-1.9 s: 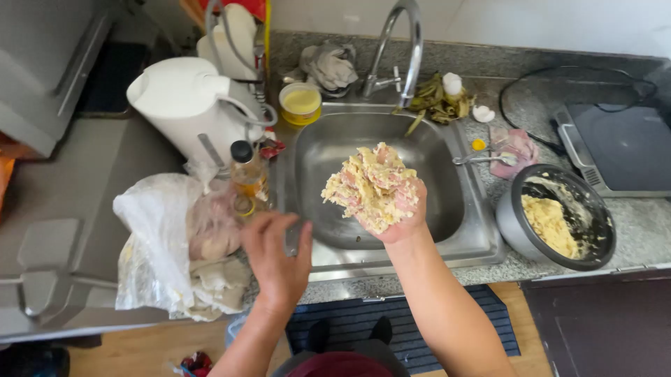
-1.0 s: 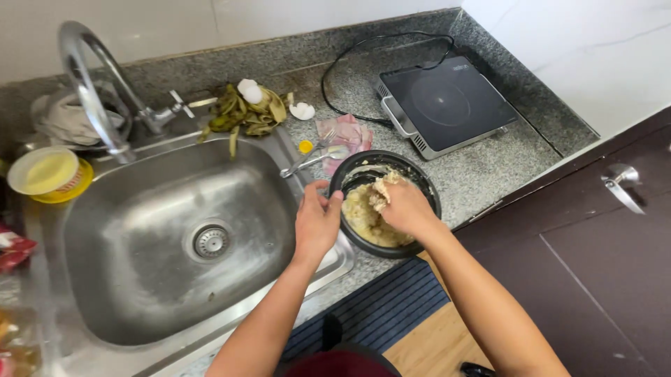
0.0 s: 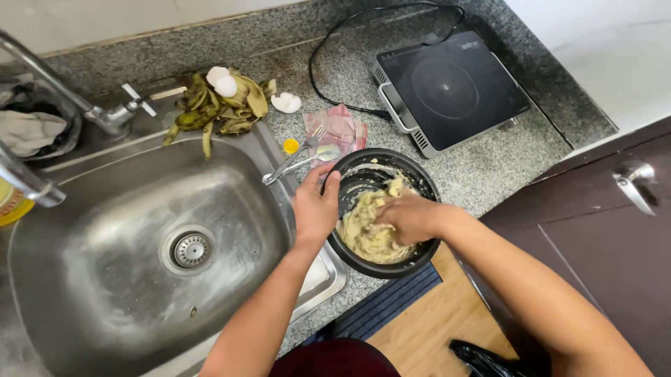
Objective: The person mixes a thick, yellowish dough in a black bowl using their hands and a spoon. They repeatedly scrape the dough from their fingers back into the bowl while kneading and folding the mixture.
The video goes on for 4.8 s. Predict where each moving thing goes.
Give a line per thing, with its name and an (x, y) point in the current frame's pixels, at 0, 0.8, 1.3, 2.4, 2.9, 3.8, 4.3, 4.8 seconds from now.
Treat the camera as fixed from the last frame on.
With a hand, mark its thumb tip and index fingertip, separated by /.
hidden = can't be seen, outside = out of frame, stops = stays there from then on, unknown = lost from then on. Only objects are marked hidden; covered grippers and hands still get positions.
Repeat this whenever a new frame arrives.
black bowl: (382, 213) (388, 218) (387, 218) (387, 217) (389, 223) stops
thick yellowish dough: (374, 224) (382, 231) (379, 227) (382, 234) (389, 235) (377, 230) (370, 228) (379, 214)
left hand: (336, 174)/(335, 165) (345, 176)/(345, 170) (343, 179)/(342, 173) (348, 180)/(344, 181) (356, 172)/(355, 171) (330, 203)/(333, 202) (333, 198)/(335, 197) (334, 197)/(334, 197)
right hand: (401, 236)/(375, 227) (386, 212)/(369, 204) (407, 225)/(399, 204) (354, 241)/(358, 226) (425, 225)/(413, 223) (379, 219)/(383, 209) (368, 224)/(391, 215) (403, 209)/(401, 183)

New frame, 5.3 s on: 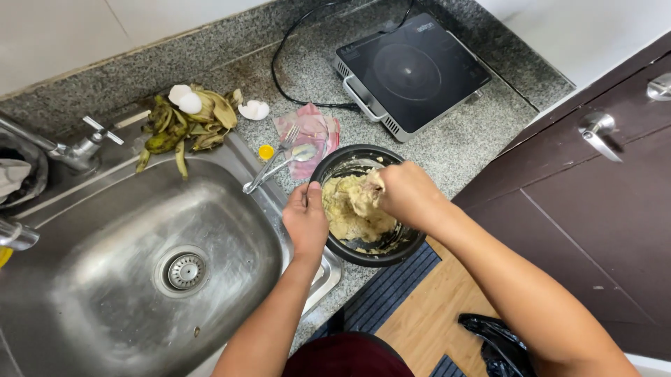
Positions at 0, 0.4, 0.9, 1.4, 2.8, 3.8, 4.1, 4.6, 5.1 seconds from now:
thick yellowish dough: (358, 207) (376, 222) (367, 215) (365, 211) (468, 246) (413, 330) stops
metal spoon: (288, 161) (288, 161) (288, 161) (288, 161) (288, 161) (382, 219) (386, 243) (356, 209) (347, 197)
left hand: (315, 187)/(318, 187) (316, 187)/(318, 186) (316, 188)/(317, 186) (318, 189)/(320, 188) (261, 162)/(253, 165) (354, 228)/(364, 221) (356, 260)/(369, 249) (330, 231)/(341, 228) (320, 219)/(325, 217)
right hand: (387, 194)/(385, 190) (394, 182)/(390, 178) (378, 213)/(384, 203) (342, 232)/(333, 211) (392, 199)/(355, 175) (388, 175)/(363, 177) (418, 179)/(371, 177) (447, 193)/(382, 172) (453, 196)/(397, 178)

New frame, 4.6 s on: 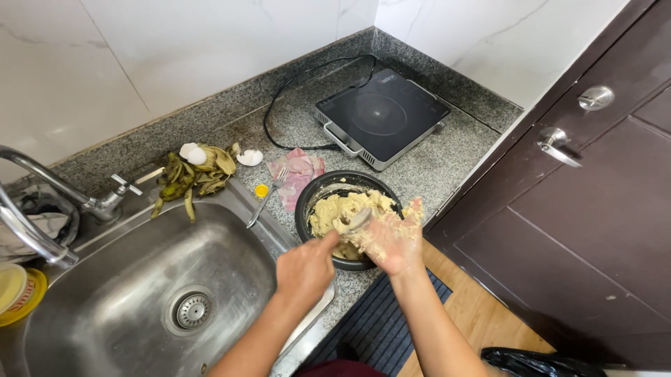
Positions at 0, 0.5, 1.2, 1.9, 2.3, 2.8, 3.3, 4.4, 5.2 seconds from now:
metal spoon: (347, 227) (339, 218) (345, 223) (341, 227) (325, 220) (348, 223) (354, 227) (349, 226) (352, 231)
left hand: (326, 246)/(336, 244) (317, 238)/(322, 238) (329, 234)/(336, 233) (325, 233)/(329, 237) (312, 226)/(318, 226) (321, 243)/(335, 224) (321, 246)/(342, 232) (337, 238)/(348, 237) (335, 236)/(344, 239)
right hand: (421, 203)/(365, 194) (425, 203)/(380, 199) (405, 194)/(375, 199) (391, 204)/(354, 211) (400, 191)/(365, 184) (426, 184)/(383, 170) (432, 179)/(392, 162) (363, 236)/(358, 207) (413, 170)/(377, 154)

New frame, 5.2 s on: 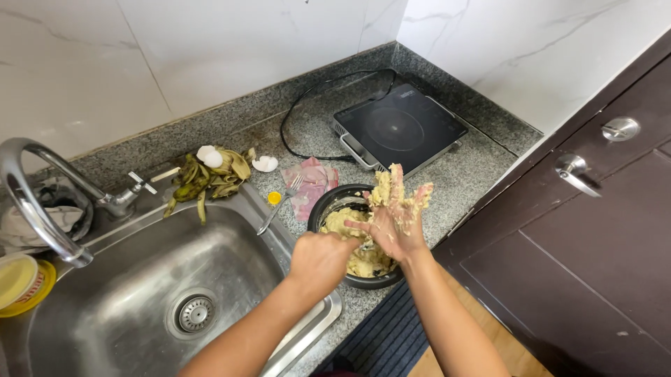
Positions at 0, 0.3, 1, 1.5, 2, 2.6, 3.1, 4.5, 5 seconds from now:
metal spoon: (362, 243) (358, 247) (365, 239) (356, 257) (358, 251) (351, 231) (367, 241) (372, 243) (356, 224)
left hand: (344, 247)/(353, 250) (333, 250)/(348, 250) (342, 245)/(358, 244) (337, 261)/(347, 262) (342, 253)/(349, 254) (336, 247)/(352, 238) (347, 269)/(361, 248) (347, 248)/(363, 243) (326, 232)/(342, 229)
right hand: (428, 186)/(391, 167) (440, 192)/(398, 174) (425, 204)/(386, 186) (456, 197)/(406, 168) (439, 208)/(394, 180) (385, 246)/(375, 223) (380, 215)/(367, 205) (454, 194)/(395, 191) (449, 201)/(397, 189)

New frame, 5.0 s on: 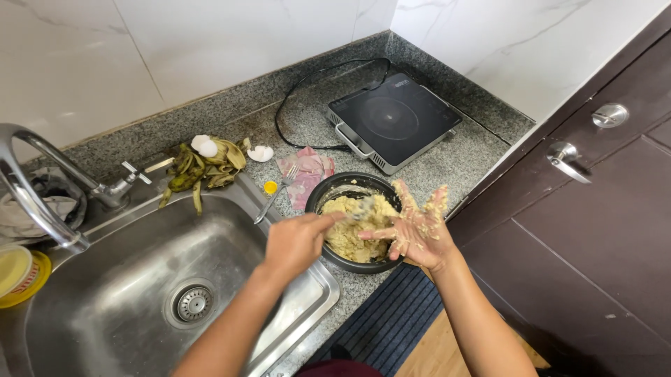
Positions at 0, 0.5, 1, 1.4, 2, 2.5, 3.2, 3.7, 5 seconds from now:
metal spoon: (352, 215) (356, 217) (336, 216) (361, 229) (351, 233) (355, 230) (346, 224) (336, 216) (340, 216)
left hand: (323, 223)/(339, 220) (326, 233)/(346, 223) (315, 228)/(329, 221) (348, 238)/(359, 231) (332, 240)/(343, 237) (333, 235)/(347, 231) (324, 231)/(337, 227) (316, 225)/(327, 220) (317, 216)/(324, 220)
right hand: (445, 190)/(393, 180) (445, 190)/(393, 183) (438, 192)/(385, 187) (386, 208)/(366, 208) (429, 187)/(385, 176) (409, 194)/(364, 195) (397, 208)/(376, 198) (387, 231)/(371, 202) (378, 266)/(387, 251)

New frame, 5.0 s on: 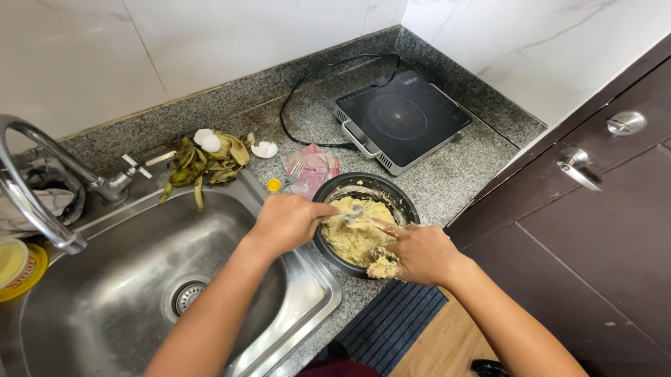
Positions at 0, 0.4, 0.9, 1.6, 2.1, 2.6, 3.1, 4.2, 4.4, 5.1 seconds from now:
metal spoon: (346, 214) (352, 222) (355, 220) (376, 224) (343, 208) (365, 220) (354, 220) (363, 222) (363, 225) (345, 208)
left hand: (323, 213)/(329, 217) (327, 213)/(333, 222) (341, 214)/(340, 211) (348, 232)/(361, 225) (323, 219)/(330, 215) (335, 229)/(349, 223) (327, 227)/(334, 225) (340, 230)/(350, 221) (340, 233)/(349, 226) (309, 218)/(332, 214)
right hand: (383, 267)/(392, 251) (405, 211)/(385, 189) (388, 208)/(378, 186) (444, 186)/(376, 191) (451, 188)/(387, 183) (447, 184)/(396, 169) (445, 182)/(391, 165) (441, 179)/(385, 157) (438, 180)/(385, 152) (449, 192)/(388, 171)

